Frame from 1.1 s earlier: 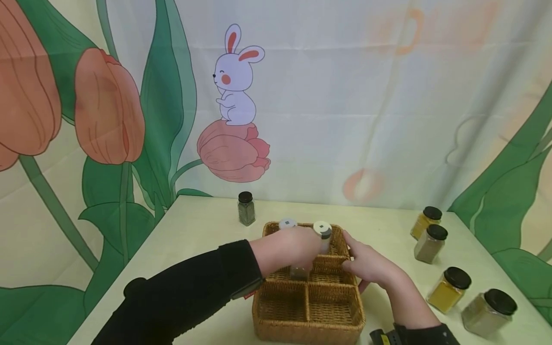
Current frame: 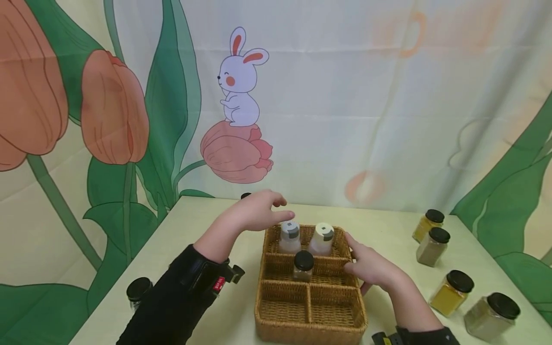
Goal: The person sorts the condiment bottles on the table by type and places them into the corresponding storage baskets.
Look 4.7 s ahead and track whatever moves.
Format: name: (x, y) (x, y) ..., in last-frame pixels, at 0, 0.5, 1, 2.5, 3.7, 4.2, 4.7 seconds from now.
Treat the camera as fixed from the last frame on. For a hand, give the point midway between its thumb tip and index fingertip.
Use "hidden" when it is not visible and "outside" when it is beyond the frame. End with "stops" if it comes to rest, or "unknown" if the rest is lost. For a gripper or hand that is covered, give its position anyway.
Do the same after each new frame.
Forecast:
left hand: (289, 210) (269, 218) (272, 239) (274, 247) (272, 238) stops
right hand: (342, 246) (342, 246) (342, 245) (346, 226) (413, 217) unknown

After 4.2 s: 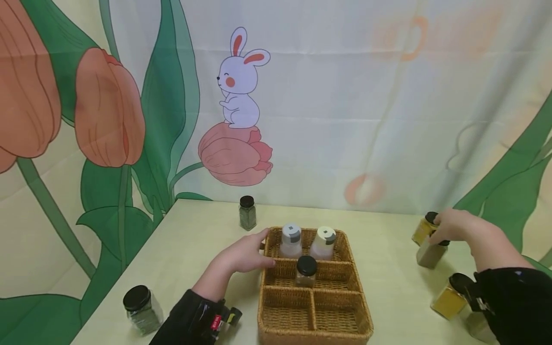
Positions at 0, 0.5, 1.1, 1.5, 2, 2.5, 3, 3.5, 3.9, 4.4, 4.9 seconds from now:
black-lidded jar of brown spice: (432, 249) (431, 249) (426, 252) (416, 251) (402, 248) (395, 245) (395, 245) (394, 245) (394, 245) (392, 233) (381, 222)

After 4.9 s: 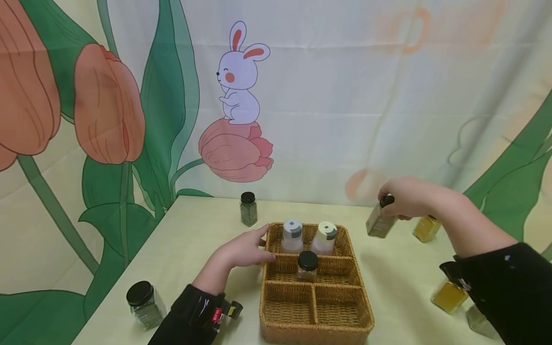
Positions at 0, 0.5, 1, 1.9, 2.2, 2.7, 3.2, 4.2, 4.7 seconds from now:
black-lidded jar of brown spice: (381, 218) (356, 229) (341, 250) (327, 266) (325, 268) (320, 269) stops
right hand: (374, 210) (351, 221) (338, 240) (322, 261) (319, 263) (315, 264) (315, 265) (317, 254) (331, 243)

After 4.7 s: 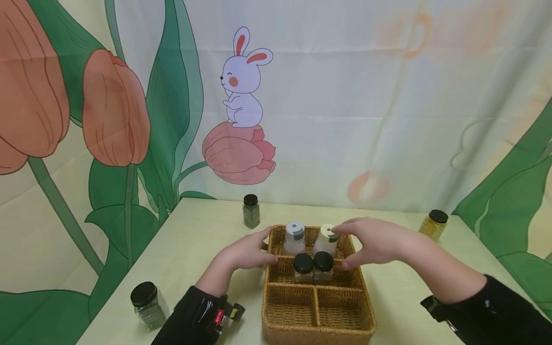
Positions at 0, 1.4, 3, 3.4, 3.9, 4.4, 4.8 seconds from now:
black-lidded jar of grey-brown spice: (495, 305) (495, 305) (495, 305) hidden hidden hidden (441, 307)
right hand: (333, 245) (391, 245) unknown

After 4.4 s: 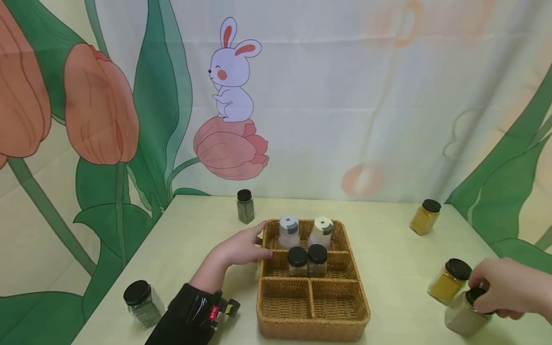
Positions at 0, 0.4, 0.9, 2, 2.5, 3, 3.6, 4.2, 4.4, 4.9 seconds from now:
black-lidded jar of grey-brown spice: hidden (435, 296) (407, 274) (399, 264) (399, 265) (399, 266) (400, 251) (387, 233) (378, 232) (358, 232)

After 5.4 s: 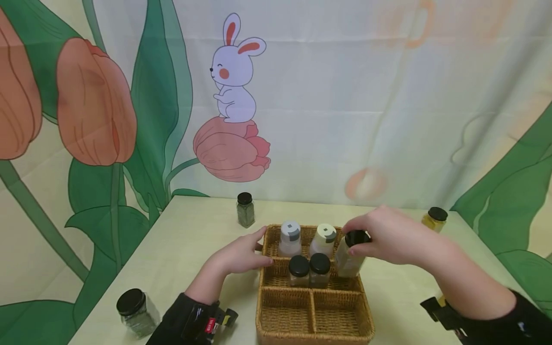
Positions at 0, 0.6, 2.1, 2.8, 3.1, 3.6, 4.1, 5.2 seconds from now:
black-lidded jar of grey-brown spice: (352, 254) (346, 262) (341, 271) stops
right hand: (341, 242) (336, 252) (330, 269) (328, 270) (327, 267) (344, 250) (374, 241) (423, 250)

